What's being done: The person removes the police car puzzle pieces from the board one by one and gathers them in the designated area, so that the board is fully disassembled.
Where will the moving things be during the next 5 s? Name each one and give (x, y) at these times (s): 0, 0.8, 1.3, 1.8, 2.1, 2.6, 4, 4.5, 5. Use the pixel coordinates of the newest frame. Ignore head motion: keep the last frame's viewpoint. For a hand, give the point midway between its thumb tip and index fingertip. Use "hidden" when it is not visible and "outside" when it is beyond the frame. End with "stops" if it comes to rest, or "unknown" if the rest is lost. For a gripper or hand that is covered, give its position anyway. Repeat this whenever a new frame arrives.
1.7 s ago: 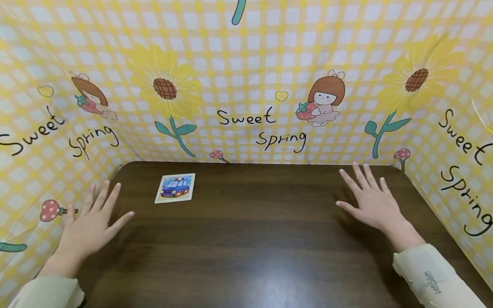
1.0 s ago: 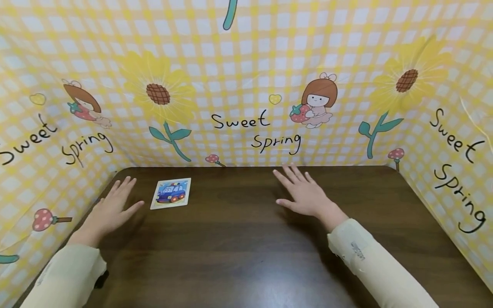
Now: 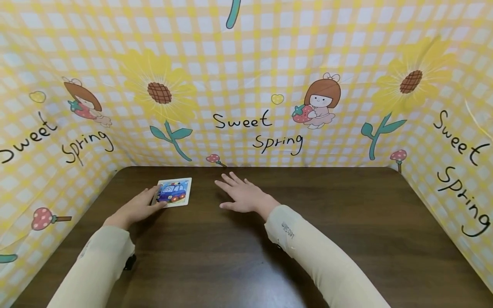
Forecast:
police car puzzle board: (173, 192) (188, 198) (196, 201) (204, 204) (208, 206) (216, 210) (255, 221) (264, 230) (270, 238)
left hand: (158, 193) (172, 201) (180, 204) (187, 207) (190, 208) (197, 207) (231, 221) (240, 229) (245, 238)

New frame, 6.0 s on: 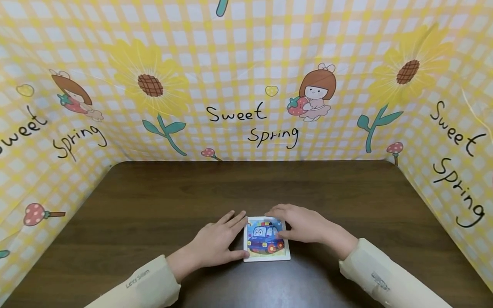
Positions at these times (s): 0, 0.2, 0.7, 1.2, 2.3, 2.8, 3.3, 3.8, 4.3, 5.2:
blue corner puzzle piece with yellow spot: (254, 225) (254, 225) (254, 225) (254, 225) (252, 225) (253, 224) (252, 223) (253, 222) (262, 218) (294, 205)
right hand: (261, 225) (254, 224) (248, 227) (246, 228) (246, 227) (246, 226) (245, 221) (245, 219) (254, 215) (286, 201)

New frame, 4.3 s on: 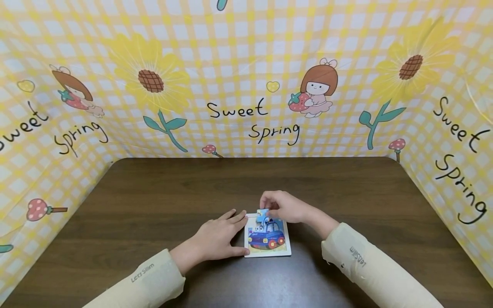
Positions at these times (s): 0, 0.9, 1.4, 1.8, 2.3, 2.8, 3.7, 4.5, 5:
blue corner puzzle piece with yellow spot: (263, 215) (295, 202) (302, 203) stops
right hand: (254, 211) (287, 198) (295, 199) (295, 202) (296, 201) (278, 203) (253, 221) stops

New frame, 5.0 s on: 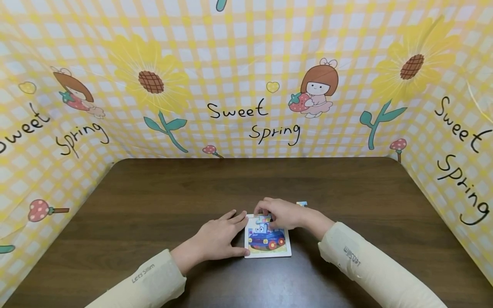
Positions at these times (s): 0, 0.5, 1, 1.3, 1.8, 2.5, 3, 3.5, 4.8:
puzzle piece with colorful siren lights: (264, 219) (265, 219) (265, 219) (264, 220) (265, 217) (280, 207) (297, 200) (310, 198) (319, 203)
right hand: (253, 221) (255, 221) (254, 222) (254, 222) (256, 216) (270, 204) (285, 198) (298, 195) (307, 200)

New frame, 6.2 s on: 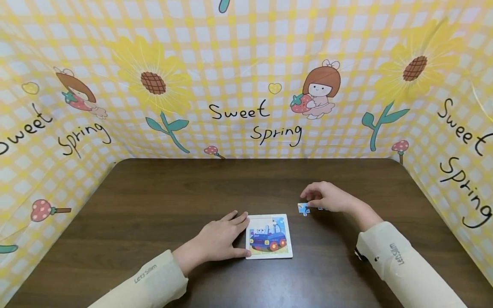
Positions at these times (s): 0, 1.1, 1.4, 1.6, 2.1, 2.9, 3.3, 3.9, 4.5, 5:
sky-blue corner puzzle piece: (279, 222) (279, 222) (280, 221) (280, 221) (279, 221) (277, 221) (275, 221) (276, 218) (288, 209) (305, 204)
right hand: (296, 201) (267, 220) (268, 225) (268, 226) (268, 227) (267, 220) (264, 220) (266, 216) (276, 206) (294, 200)

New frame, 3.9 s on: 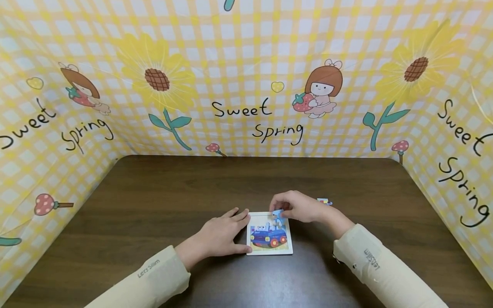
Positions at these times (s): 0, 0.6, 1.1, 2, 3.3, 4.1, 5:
sky-blue corner puzzle piece: (277, 215) (289, 207) (306, 202) (335, 194) (340, 202) hidden (340, 203)
right hand: (267, 213) (277, 204) (295, 198) (323, 189) (331, 194) (284, 201) (252, 227)

